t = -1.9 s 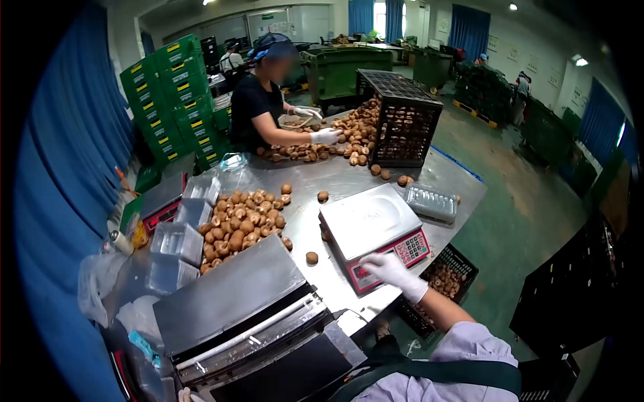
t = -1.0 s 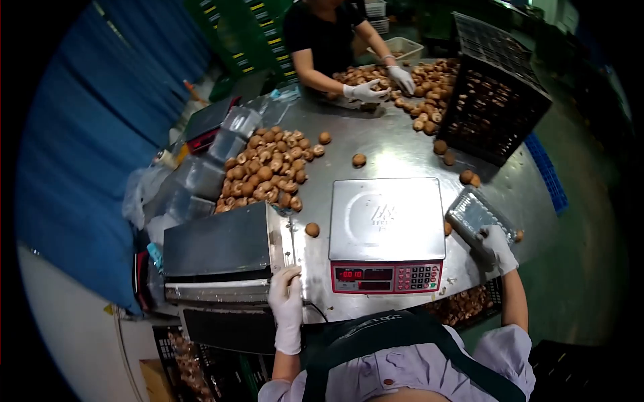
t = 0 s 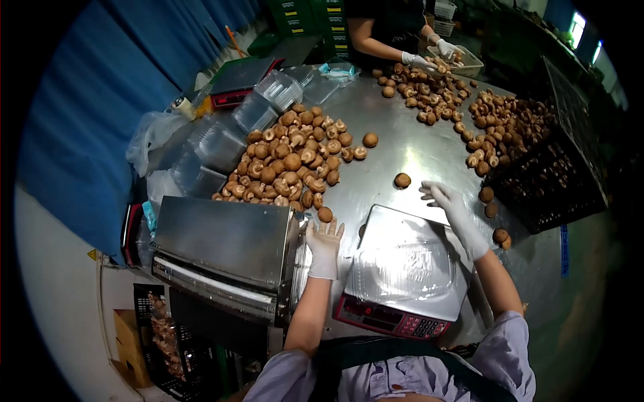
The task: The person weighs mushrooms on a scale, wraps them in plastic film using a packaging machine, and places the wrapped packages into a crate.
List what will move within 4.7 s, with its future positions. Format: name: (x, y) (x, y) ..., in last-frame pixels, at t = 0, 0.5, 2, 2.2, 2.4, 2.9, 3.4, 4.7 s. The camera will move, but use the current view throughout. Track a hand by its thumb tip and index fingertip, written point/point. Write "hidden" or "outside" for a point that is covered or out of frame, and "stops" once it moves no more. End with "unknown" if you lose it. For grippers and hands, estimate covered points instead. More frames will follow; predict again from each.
handful of brown mushrooms: hidden (332, 171) (413, 251) (413, 254) (408, 263) (412, 272) stops
left hand: (309, 220)/(314, 219) (293, 192)/(314, 183) (409, 257)/(401, 229) (413, 259)/(405, 233) (413, 256)/(404, 238) (412, 273)/(407, 247) (397, 294)/(394, 273) (378, 273)/(381, 257)
right hand: (432, 187)/(423, 183) (363, 121)/(355, 124) (433, 246)/(432, 231) (431, 250)/(431, 235) (426, 253)/(426, 240) (432, 273)/(439, 261) (440, 282)/(453, 261) (431, 289)/(447, 264)

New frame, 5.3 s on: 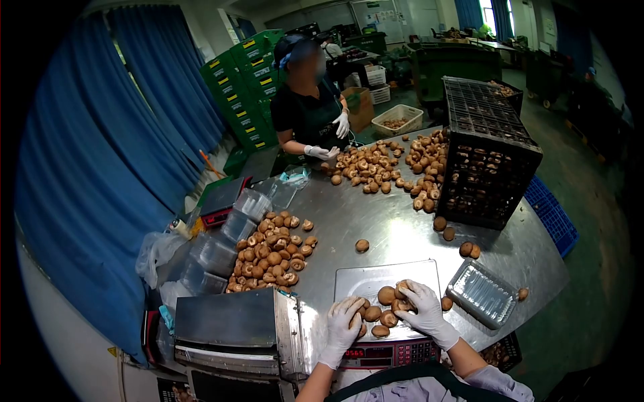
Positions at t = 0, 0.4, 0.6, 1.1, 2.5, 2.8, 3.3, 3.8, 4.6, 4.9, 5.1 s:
clear plastic tray: (386, 312) (386, 312) (386, 312) (386, 312) (386, 312) (386, 312) (384, 311) (361, 317) (228, 319) (219, 323) (219, 323)
handful of brown mushrooms: (380, 311) (380, 309) (380, 309) hidden (379, 307) (379, 307) (379, 308) (356, 315) (225, 317) (216, 321) (216, 321)

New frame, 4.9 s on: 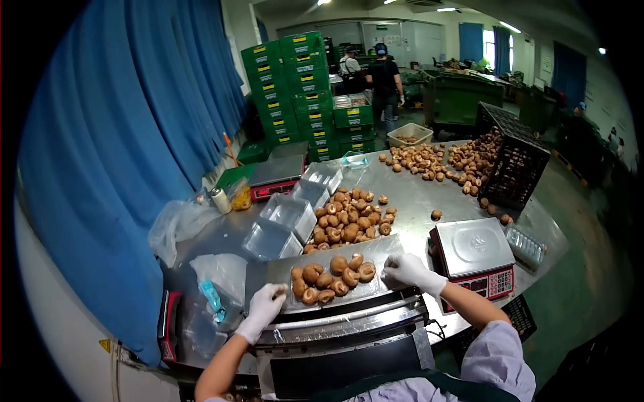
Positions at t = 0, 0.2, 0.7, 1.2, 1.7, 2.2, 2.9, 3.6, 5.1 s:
sheet of clear plastic film: hidden hidden (344, 315) (345, 315) (342, 319) (332, 267) (333, 281) stops
left hand: (283, 295)/(284, 289) (284, 328)/(291, 323) (281, 327)/(291, 322) (288, 330)/(295, 326) (240, 324)/(240, 327) (292, 264)/(290, 252) (285, 278)/(290, 280) (289, 286)/(289, 297) (289, 286)/(289, 297)
right hand: (384, 271)/(387, 268) (399, 298)/(388, 292) (401, 307)/(393, 303) (400, 306)/(395, 302) (447, 311)/(445, 313) (368, 252)/(367, 237) (376, 264)/(377, 262) (374, 267)/(381, 271) (372, 268)/(381, 276)

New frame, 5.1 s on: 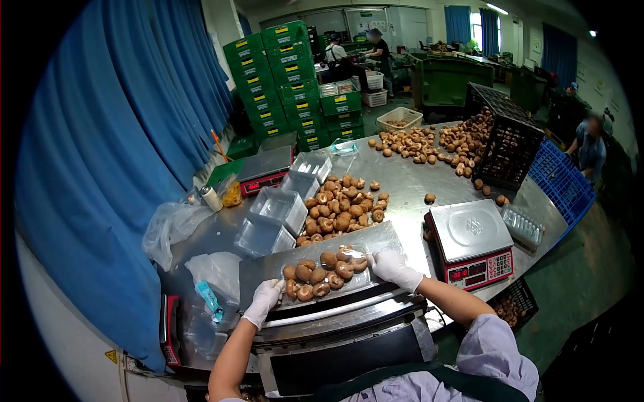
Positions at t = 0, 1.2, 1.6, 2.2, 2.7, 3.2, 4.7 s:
clear plastic tray: (327, 275) (348, 353) (352, 364) (359, 367) (369, 382) (377, 383) outside
handful of brown mushrooms: (324, 274) (346, 350) (349, 362) (358, 366) (369, 382) (377, 383) outside
sheet of clear plastic film: (327, 274) (348, 351) (352, 361) (359, 363) (369, 379) (377, 380) outside
left hand: (283, 281)/(284, 292) (296, 367)/(300, 373) (305, 370)/(310, 380) (348, 386)/(348, 389) (372, 382)/(376, 386) (369, 377)/(376, 379) outside
right hand: (366, 257)/(375, 265) (398, 332)/(400, 333) (396, 344)/(401, 346) (400, 346)/(391, 354) (384, 363)/(377, 366) (359, 369)/(346, 384) (352, 372)/(347, 374)

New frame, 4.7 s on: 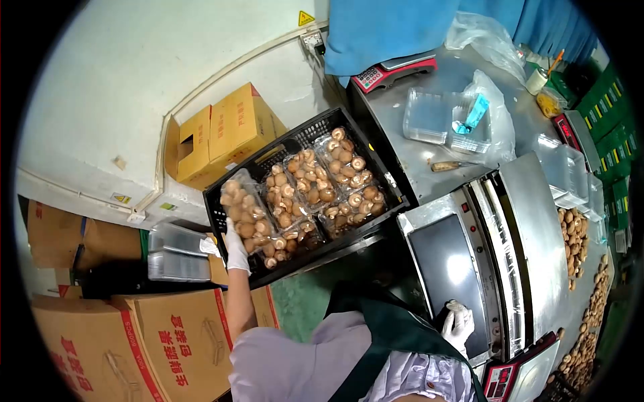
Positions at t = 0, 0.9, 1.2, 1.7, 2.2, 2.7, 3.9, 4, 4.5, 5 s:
clear plastic tray: outside outside outside outside outside outside (518, 377) stops
handful of brown mushrooms: hidden hidden hidden hidden hidden hidden hidden hidden (575, 255) (569, 273)
left hand: (227, 215)/(241, 216) (338, 154)/(331, 144) (456, 174)/(459, 163) (507, 313)/(513, 305) (526, 373)/(533, 368) (536, 373)/(542, 367) (553, 234)/(544, 212) (558, 239)/(549, 212) (573, 259)/(566, 234) (567, 275)/(562, 247)
right hand: (452, 311)/(451, 308) (452, 317)/(459, 310) (490, 357)/(495, 353) outside outside outside (577, 335)/(575, 330) (584, 315)/(579, 312) (582, 269)/(577, 259) (569, 295)/(574, 275)

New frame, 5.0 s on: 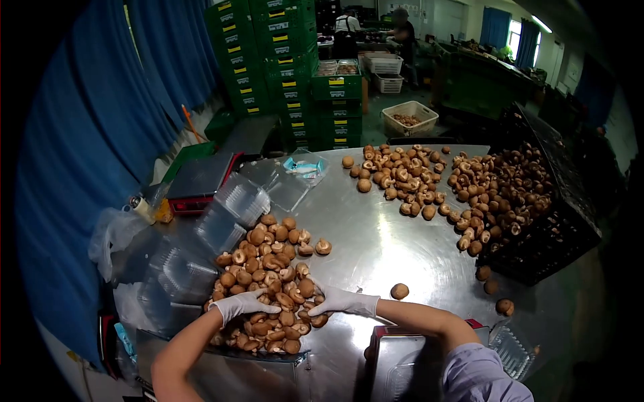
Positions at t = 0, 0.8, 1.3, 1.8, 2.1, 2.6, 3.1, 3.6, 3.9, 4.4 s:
handful of brown mushrooms: (290, 296) (291, 311) (295, 314) (300, 312) (311, 304) (421, 354) (443, 371) (442, 379) stops
left hand: (280, 312)/(263, 290) (292, 335)/(277, 290) (294, 338)/(286, 294) (296, 328)/(296, 299) (307, 323)/(308, 293) (428, 386)/(424, 340) outside/(447, 360) outside/(446, 386) outside/(449, 386) (350, 373)/(342, 363)
right hand: (310, 315)/(304, 278) (308, 335)/(297, 286) (309, 338)/(297, 294) (312, 336)/(301, 295) (321, 331)/(313, 285) (439, 392)/(439, 333) (458, 395)/(470, 358) (459, 396)/(479, 362) (458, 396)/(476, 366) (472, 395)/(493, 363)

